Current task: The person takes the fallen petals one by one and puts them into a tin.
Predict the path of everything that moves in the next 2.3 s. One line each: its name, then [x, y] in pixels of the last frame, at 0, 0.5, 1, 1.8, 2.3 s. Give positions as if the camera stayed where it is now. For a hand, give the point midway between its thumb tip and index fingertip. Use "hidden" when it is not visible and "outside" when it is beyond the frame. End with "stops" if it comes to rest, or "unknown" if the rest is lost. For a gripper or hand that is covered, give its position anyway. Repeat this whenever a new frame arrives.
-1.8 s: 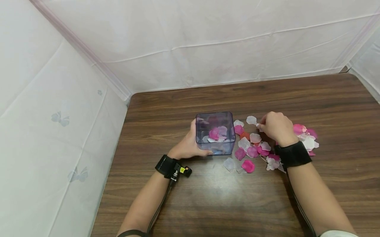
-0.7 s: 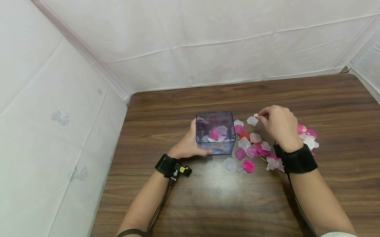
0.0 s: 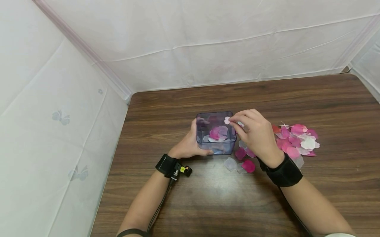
small white flower sprig: [227, 120] [210, 131] stops
white petal: [252, 121] [252, 121] [252, 121] [253, 122] [250, 111]
right hand: [226, 123] [234, 116] [253, 117] [251, 122] [248, 113]

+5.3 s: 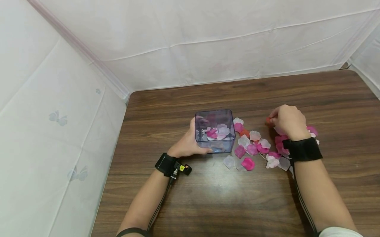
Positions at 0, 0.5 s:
red petal: [269, 121] [260, 114]
right hand: [267, 120] [257, 114]

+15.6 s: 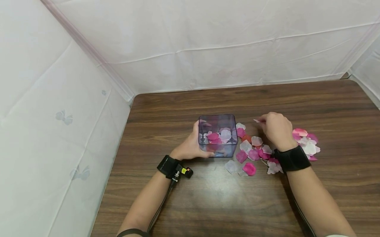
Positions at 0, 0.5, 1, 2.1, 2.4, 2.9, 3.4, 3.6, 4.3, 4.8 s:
pale pink petal: [257, 120] [246, 116] [223, 126] hidden hidden hidden hidden hidden hidden hidden
right hand: [256, 123] [246, 120] [221, 130] [246, 121] [242, 127] [239, 132] [237, 132] [239, 133] stops

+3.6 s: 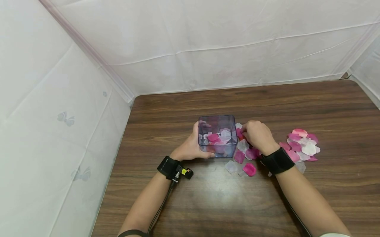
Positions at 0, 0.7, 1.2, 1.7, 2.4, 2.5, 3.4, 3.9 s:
magenta petal: [240, 132] [240, 132] [241, 132] [242, 130] [236, 118] [234, 117] [224, 142] [224, 142]
right hand: [238, 134] [242, 131] [241, 132] [245, 129] [238, 119] [236, 120] [229, 120] [240, 122]

